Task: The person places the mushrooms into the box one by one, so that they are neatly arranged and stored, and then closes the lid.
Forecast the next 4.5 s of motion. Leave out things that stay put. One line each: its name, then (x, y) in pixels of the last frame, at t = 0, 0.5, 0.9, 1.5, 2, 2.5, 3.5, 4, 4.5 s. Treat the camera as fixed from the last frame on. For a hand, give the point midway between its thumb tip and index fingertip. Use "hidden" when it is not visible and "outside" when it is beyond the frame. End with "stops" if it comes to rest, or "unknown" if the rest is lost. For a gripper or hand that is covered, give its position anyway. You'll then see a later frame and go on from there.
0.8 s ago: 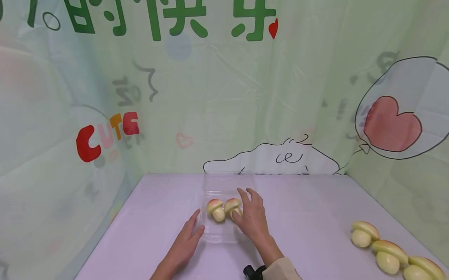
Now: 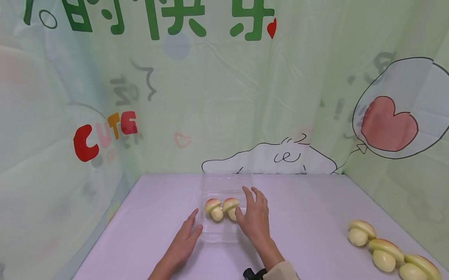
right hand: (251, 197) (258, 197) (265, 198) (276, 197) (284, 199) (294, 199) (315, 202) (328, 205) (343, 209)

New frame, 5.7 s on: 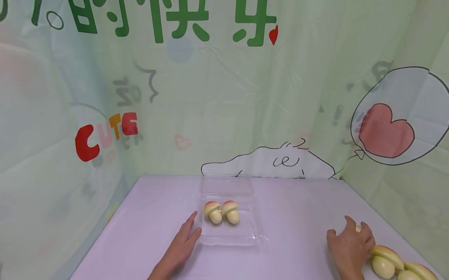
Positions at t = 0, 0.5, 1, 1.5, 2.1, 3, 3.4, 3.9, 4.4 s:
cream toy mushroom with pink-tinted cap: hidden hidden (344, 229) (341, 227) (341, 228) (335, 222) (329, 217) (320, 214) (310, 209)
right hand: (351, 225) (348, 226) (344, 222) (342, 221) (343, 220) (340, 217) (334, 214) (325, 210) (315, 207)

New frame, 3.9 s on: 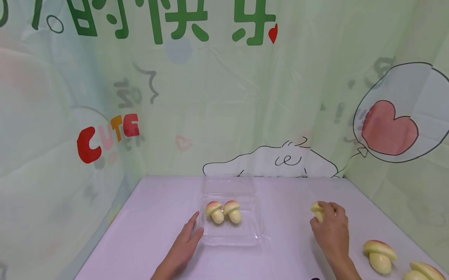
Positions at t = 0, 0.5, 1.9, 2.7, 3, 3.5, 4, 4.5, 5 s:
cream toy mushroom with pink-tinted cap: (322, 213) (311, 208) (276, 203) (261, 202) (256, 204) (252, 207) (250, 211) stops
right hand: (328, 210) (317, 206) (283, 203) (268, 203) (263, 205) (260, 209) (257, 211) stops

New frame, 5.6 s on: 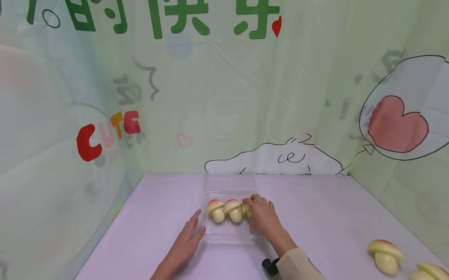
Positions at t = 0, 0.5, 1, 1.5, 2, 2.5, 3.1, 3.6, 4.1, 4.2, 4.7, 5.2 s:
right hand: (258, 209) (257, 208) (259, 205) (261, 204) (265, 204) (268, 204) (274, 205) (278, 205) (281, 205) (283, 205) (288, 207) (296, 209)

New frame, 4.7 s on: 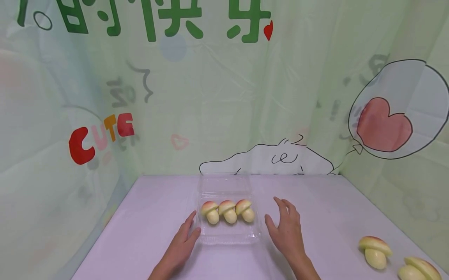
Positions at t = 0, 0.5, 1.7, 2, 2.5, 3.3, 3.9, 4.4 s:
right hand: (281, 206) (289, 208) (307, 213) (312, 213) (321, 216) (333, 220) (350, 225) (363, 231)

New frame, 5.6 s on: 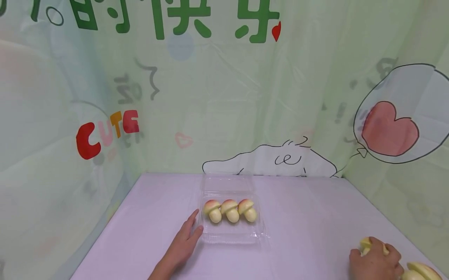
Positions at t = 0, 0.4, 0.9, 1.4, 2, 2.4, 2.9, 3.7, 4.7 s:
cream toy mushroom with pink-tinted cap: (376, 252) (377, 252) (377, 253) (378, 253) (377, 252) (374, 249) (368, 243) (358, 233) (328, 218)
right hand: (373, 247) (376, 248) (378, 249) (380, 250) (379, 250) (378, 246) (373, 239) (366, 231) (337, 216)

